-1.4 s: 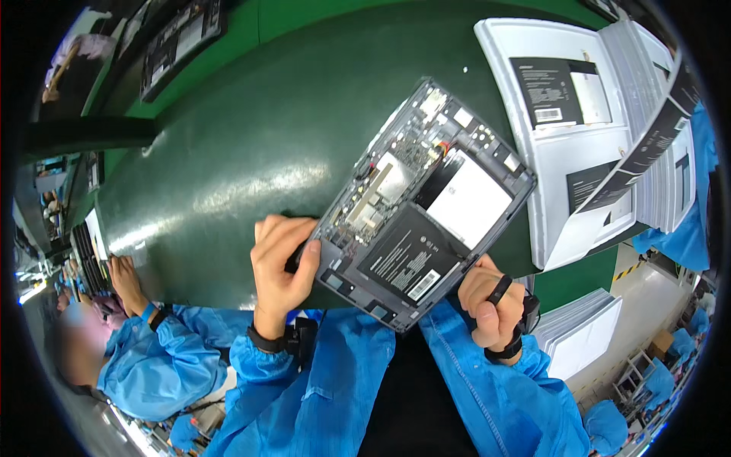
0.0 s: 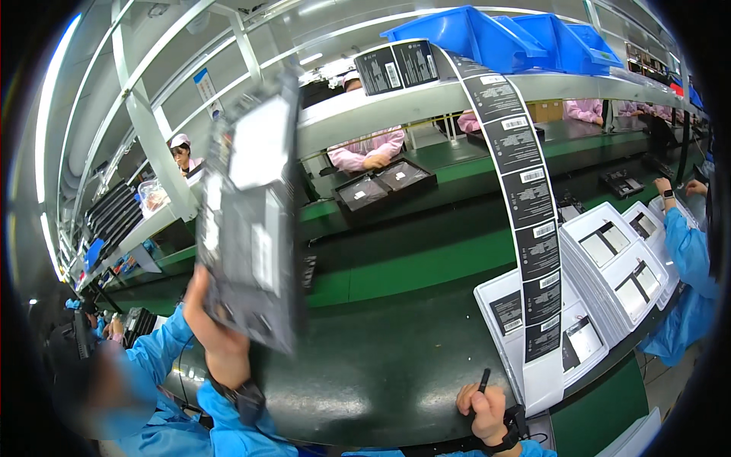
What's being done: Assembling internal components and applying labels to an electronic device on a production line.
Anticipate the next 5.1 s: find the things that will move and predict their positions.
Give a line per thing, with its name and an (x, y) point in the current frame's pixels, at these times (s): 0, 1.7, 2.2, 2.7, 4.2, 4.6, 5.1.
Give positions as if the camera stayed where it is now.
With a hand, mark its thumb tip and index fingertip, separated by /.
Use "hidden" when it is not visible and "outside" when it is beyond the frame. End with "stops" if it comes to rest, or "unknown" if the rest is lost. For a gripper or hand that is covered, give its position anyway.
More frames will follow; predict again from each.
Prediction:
open tablet chassis with battery: hidden hidden (519, 217) (519, 217) (480, 221) (387, 317) (434, 414)
black tweezers: (482, 383) (456, 411) (459, 420) hidden (469, 412) (503, 394) (497, 379)
right hand: (474, 394)/(466, 409) (443, 409)/(454, 412) (441, 421)/(449, 417) (446, 419)/(454, 417) (455, 415)/(460, 416) (501, 393)/(485, 399) (485, 387)/(486, 371)

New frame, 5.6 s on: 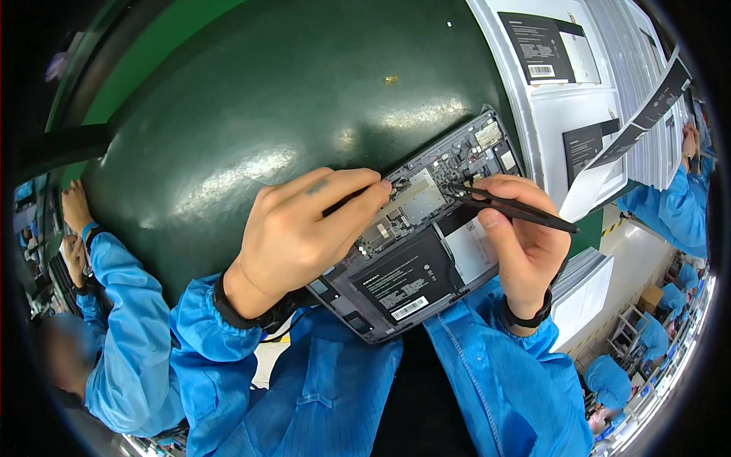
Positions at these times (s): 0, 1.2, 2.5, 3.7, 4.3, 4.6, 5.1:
black tweezers: (516, 209) (461, 228) (461, 224) (461, 225) (526, 233) (507, 111) (454, 223)
left hand: (366, 203)/(376, 186) (355, 234)/(391, 193) (354, 230)/(389, 191) (355, 229)/(390, 191) (365, 214)/(390, 189) (370, 198)/(380, 182) (373, 194)/(375, 182)
right hand: (477, 216)/(490, 188) (422, 222)/(435, 199) (419, 216)/(434, 195) (423, 216)/(434, 193) (473, 218)/(494, 194) (482, 115)/(485, 98) (446, 222)/(428, 195)

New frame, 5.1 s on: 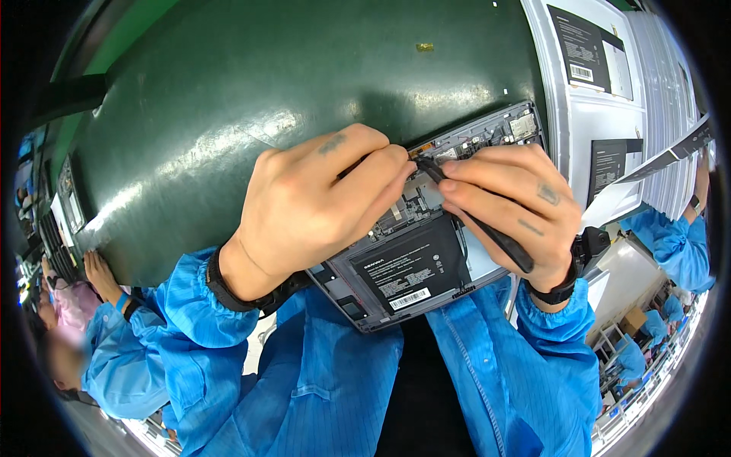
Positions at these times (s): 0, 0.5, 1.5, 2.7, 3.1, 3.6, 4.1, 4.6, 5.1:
open tablet chassis with battery: (425, 223) (425, 223) (413, 212) (421, 218) stops
black tweezers: (475, 215) (478, 214) (494, 191) (472, 211) (477, 209) (474, 210) (475, 215) (473, 212) (477, 206)
left hand: (389, 170)/(395, 156) (389, 167)/(396, 157) (375, 167)/(387, 151) (382, 163)/(395, 153) (383, 160)/(393, 151) (384, 160)/(390, 154) (383, 166)/(389, 152) (372, 187)/(402, 161) (367, 189)/(395, 165)
right hand: (464, 211)/(453, 179) (471, 213)/(454, 178) (453, 190)/(452, 162) (453, 194)/(444, 181) (457, 194)/(451, 177) (465, 190)/(450, 179) (465, 199)/(451, 181) stops

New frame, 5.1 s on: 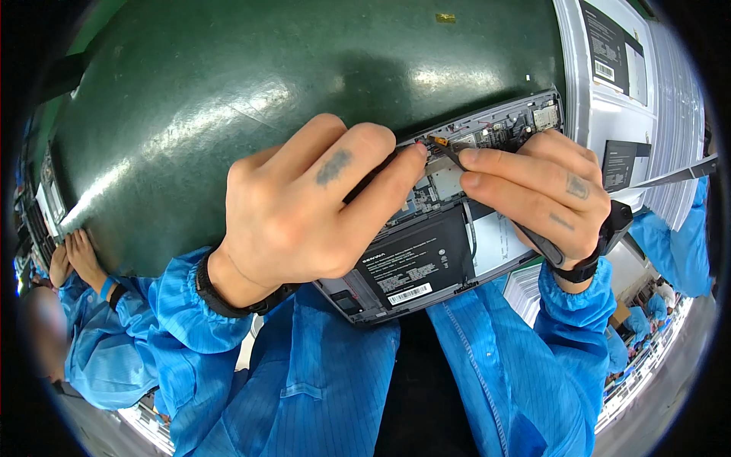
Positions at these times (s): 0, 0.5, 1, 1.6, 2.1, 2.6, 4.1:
black tweezers: (498, 203) (502, 200) (499, 203) (499, 203) (513, 193) (517, 191) (497, 199)
right hand: (486, 194)/(471, 172) (487, 191)/(471, 168) (485, 196)/(472, 168) (483, 196)/(471, 172) (482, 187)/(481, 165) (483, 192)/(485, 161) (463, 192)/(460, 169)

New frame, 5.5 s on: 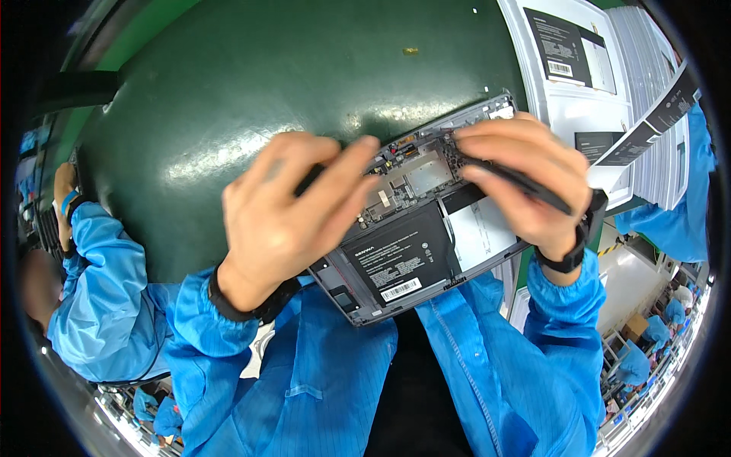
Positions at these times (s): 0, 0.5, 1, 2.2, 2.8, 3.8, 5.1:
open tablet chassis with battery: (413, 214) (400, 198) (266, 9) outside outside outside hidden
open tablet chassis with battery: hidden hidden hidden hidden (302, 65) (413, 176) (418, 183)
black tweezers: (514, 179) (549, 202) (568, 195) (517, 187) (582, 214) (476, 133) (465, 113)
left hand: (344, 179)/(350, 151) (327, 270)/(287, 210) (182, 34)/(193, 22) outside (247, 162)/(236, 128) (350, 153)/(360, 131) (360, 163)/(371, 137)
right hand: (470, 173)/(471, 143) (512, 201)/(525, 175) (535, 190)/(543, 168) (483, 180)/(490, 166) (561, 202)/(555, 196) (435, 140)/(442, 112) (423, 119)/(428, 106)

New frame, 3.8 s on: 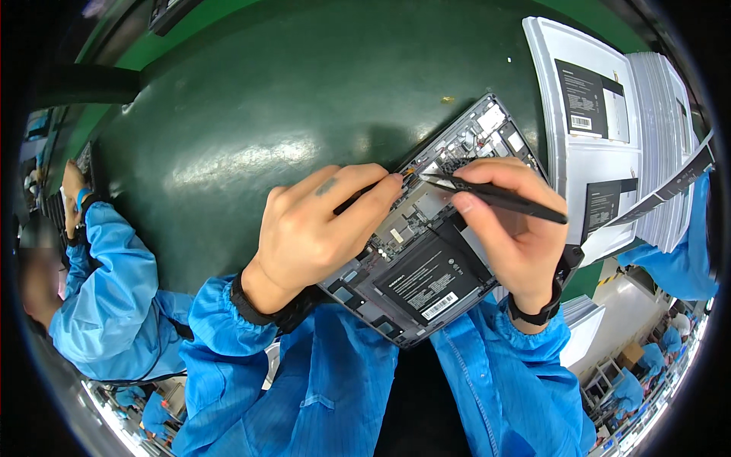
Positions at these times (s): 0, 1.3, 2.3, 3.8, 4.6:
black tweezers: (495, 195) (487, 175) (495, 169) (465, 231) (462, 230)
left hand: (376, 198)/(388, 181) (385, 209)/(399, 188) (391, 203)/(406, 185) (377, 206)/(383, 195) (373, 206)/(382, 195)
right hand: (457, 198)/(467, 173) (449, 178)/(454, 162) (452, 171)/(452, 158) (426, 223)/(434, 197) (423, 221)/(430, 197)

